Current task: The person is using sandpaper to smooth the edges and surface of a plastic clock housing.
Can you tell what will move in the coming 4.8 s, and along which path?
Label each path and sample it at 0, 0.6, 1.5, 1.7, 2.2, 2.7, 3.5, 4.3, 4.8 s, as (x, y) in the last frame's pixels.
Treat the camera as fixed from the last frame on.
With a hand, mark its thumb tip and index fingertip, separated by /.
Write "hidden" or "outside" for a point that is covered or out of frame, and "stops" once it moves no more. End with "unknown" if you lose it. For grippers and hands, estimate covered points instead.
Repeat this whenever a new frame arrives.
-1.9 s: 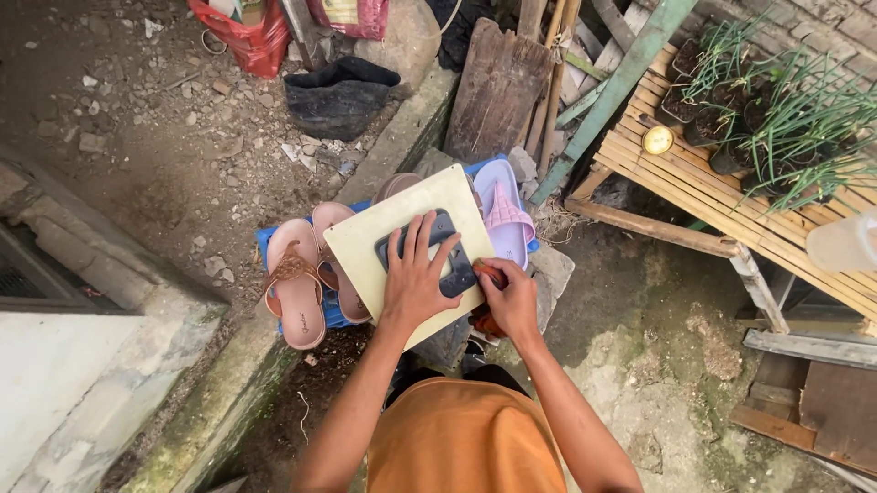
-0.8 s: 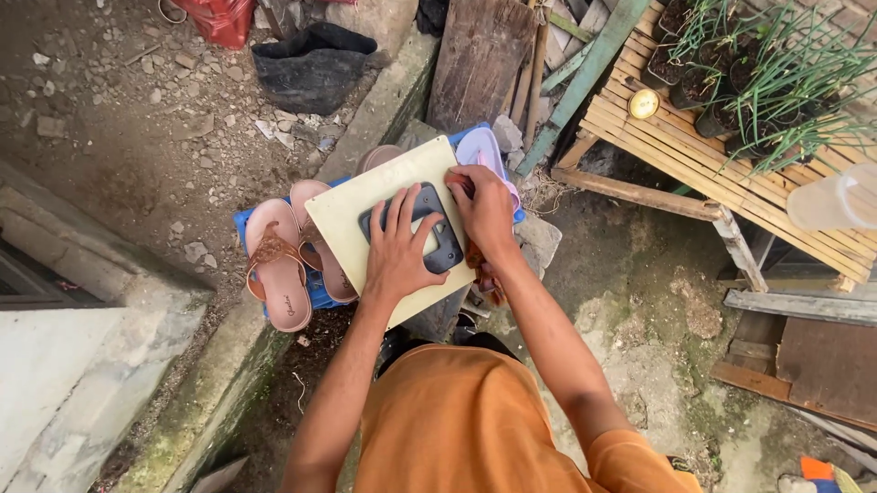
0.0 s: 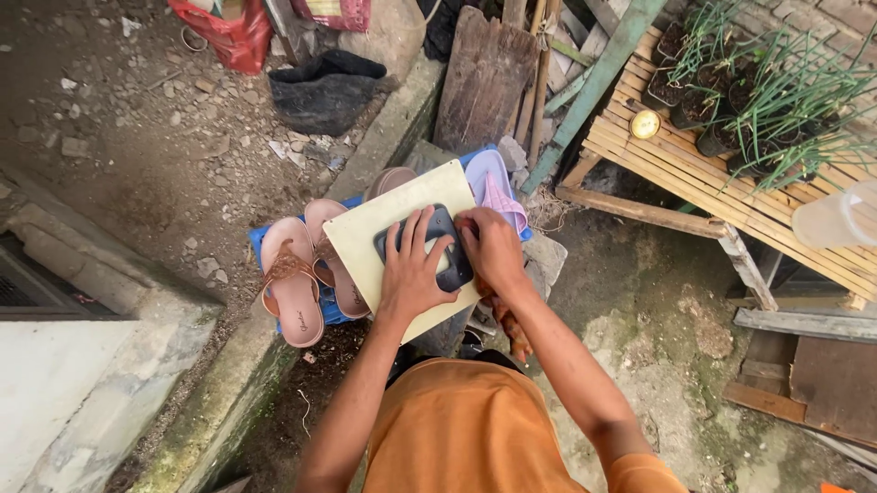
red-orange patterned rag: (504, 315) (488, 274) (482, 258) (488, 314) (498, 297) (503, 337) (487, 307) (496, 337) (487, 341)
left hand: (454, 289)/(447, 236) (454, 292)/(447, 245) (458, 290)/(448, 246) (460, 290)/(451, 248) (462, 286)/(452, 251) (464, 289)/(451, 252) (457, 284)/(446, 238) (423, 317)/(462, 253) (456, 276)/(417, 225)
right hand: (463, 230)/(463, 216) (454, 198)/(455, 187) (473, 246)/(474, 237) (486, 284)/(487, 272) (487, 239)/(490, 230) (498, 297)/(502, 287) (479, 277)/(482, 268) (492, 306)/(496, 288) (484, 310)/(485, 293)

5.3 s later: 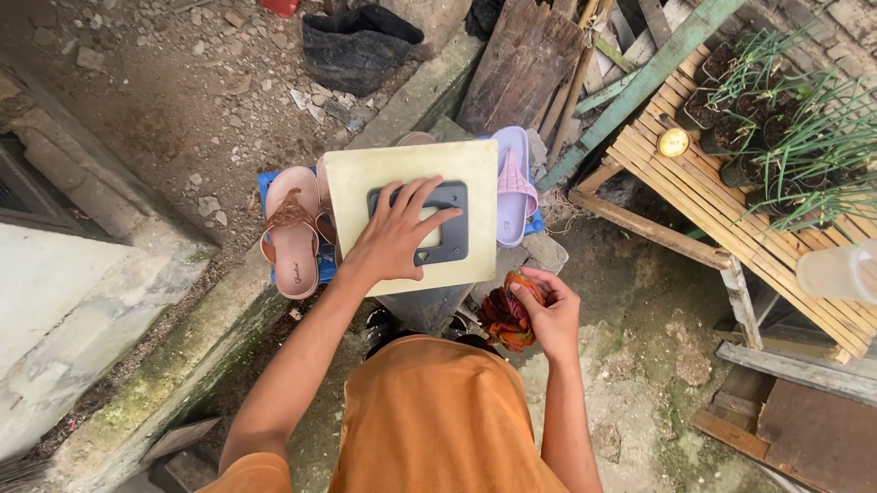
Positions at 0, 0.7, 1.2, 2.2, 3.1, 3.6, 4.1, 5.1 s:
cream square plastic clock housing with dark center: (414, 216) (420, 219) (419, 219) (428, 226) (428, 229) (427, 226) (424, 222) (426, 231)
red-orange patterned rag: (508, 314) (497, 276) (483, 299) (492, 267) (489, 281) (496, 304) (485, 296) (489, 330)
left hand: (417, 274)/(455, 208) (461, 266)/(462, 216) (462, 262)/(462, 212) (463, 271)/(466, 220) (466, 271)/(469, 222) (466, 272)/(471, 224) (464, 268)/(467, 223) (484, 252)/(415, 207)
right hand: (514, 286)/(519, 271) (493, 222)/(496, 204) (487, 271)/(488, 259) (489, 209)/(491, 201) (488, 240)/(488, 226) (496, 223)/(496, 212) (494, 260)/(494, 251) (480, 303)/(496, 284)

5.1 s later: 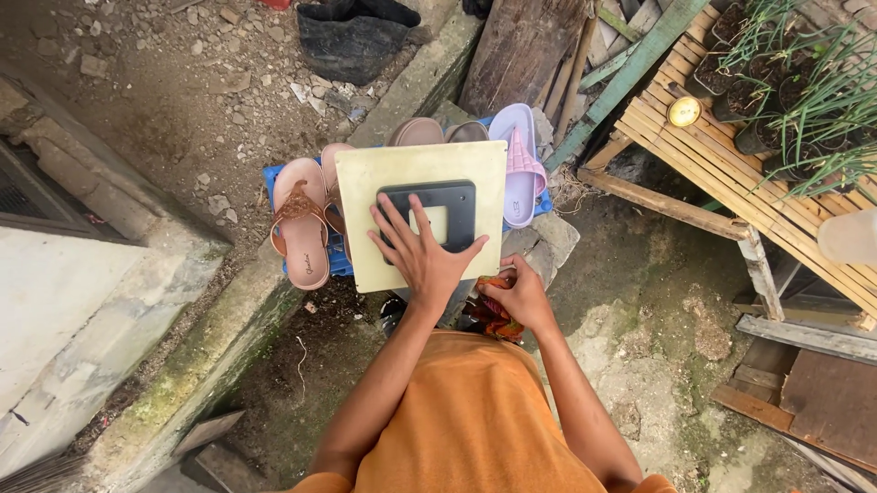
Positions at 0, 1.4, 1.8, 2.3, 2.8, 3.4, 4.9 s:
cream square plastic clock housing with dark center: (422, 215) (410, 197) (409, 200) (407, 206) (409, 208) (414, 207) (408, 214)
red-orange patterned rag: (492, 312) (513, 256) (481, 256) (491, 254) (488, 243) (509, 296) (483, 262)
left hand: (482, 234)/(409, 192) (454, 253)/(462, 196) (455, 248)/(455, 194) (455, 250)/(456, 199) (456, 252)/(457, 203) (458, 253)/(455, 199) (463, 254)/(455, 207)
right hand: (482, 285)/(498, 266) (506, 242)/(512, 228) (484, 223)/(489, 209) (481, 207)/(483, 194) (460, 174)/(463, 160) (494, 245)/(500, 236) (467, 196)/(468, 183)

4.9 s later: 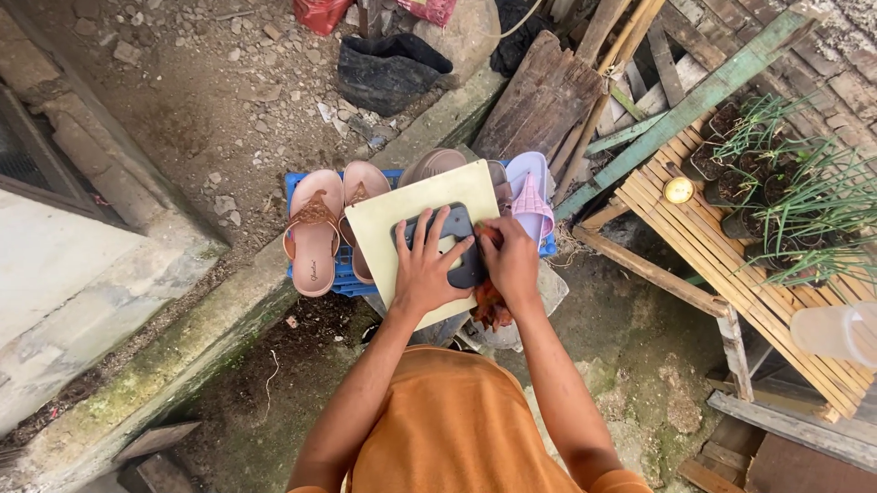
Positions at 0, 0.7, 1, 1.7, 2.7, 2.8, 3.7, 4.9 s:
cream square plastic clock housing with dark center: (425, 242) (434, 245) (431, 246) (428, 246) (444, 243) (444, 236) (439, 221) (433, 222)
red-orange patterned rag: (491, 301) (527, 317) (498, 277) (510, 279) (491, 339) (485, 341) (527, 294) (515, 307)
left hand: (471, 290)/(472, 244) (473, 292)/(474, 246) (472, 290)/(472, 249) (473, 294)/(474, 246) (496, 271)/(452, 212) (496, 263)/(463, 206) (475, 273)/(486, 220) (474, 272)/(483, 225)
right hand: (484, 235)/(488, 223) (529, 232)/(534, 220) (459, 196)/(462, 183) (491, 201)/(498, 189) (484, 306)/(484, 306) (477, 309)/(478, 310) (539, 247)/(544, 244) (512, 238)/(513, 221)

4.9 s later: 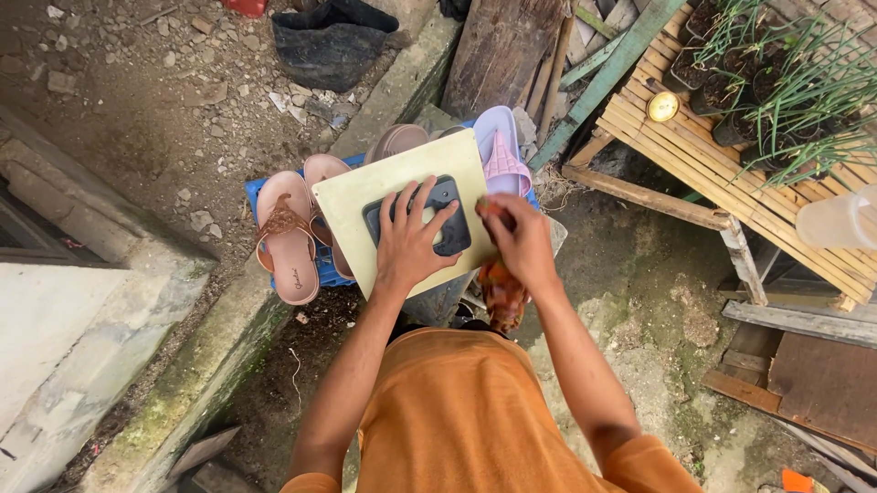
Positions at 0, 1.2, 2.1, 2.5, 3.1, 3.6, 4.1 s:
red-orange patterned rag: (502, 288) (500, 281) (488, 277) (504, 289) (492, 261) (485, 296) (506, 253)
right hand: (486, 217)/(484, 200) (491, 231)/(486, 217) (484, 248)/(480, 239) (488, 216)/(482, 199) (462, 188)/(456, 175) (486, 272)/(482, 261) (483, 179)/(481, 169)

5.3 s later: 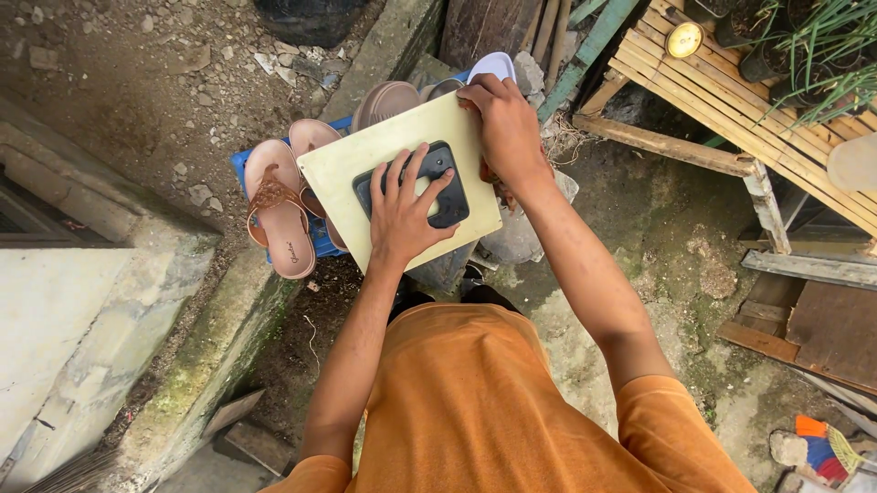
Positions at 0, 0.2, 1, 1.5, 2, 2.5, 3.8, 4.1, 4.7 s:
red-orange patterned rag: (502, 192) (492, 193) (503, 261) (484, 258) (484, 262) (496, 289) (495, 256) (509, 271) (499, 257)
right hand: (472, 109)/(465, 94) (477, 136)/(470, 124) (495, 204)/(493, 193) (481, 231)/(476, 216) (484, 234)/(478, 219) (487, 255)/(480, 244) (499, 241)/(493, 228) (501, 208)/(496, 194) (500, 232)/(498, 221)

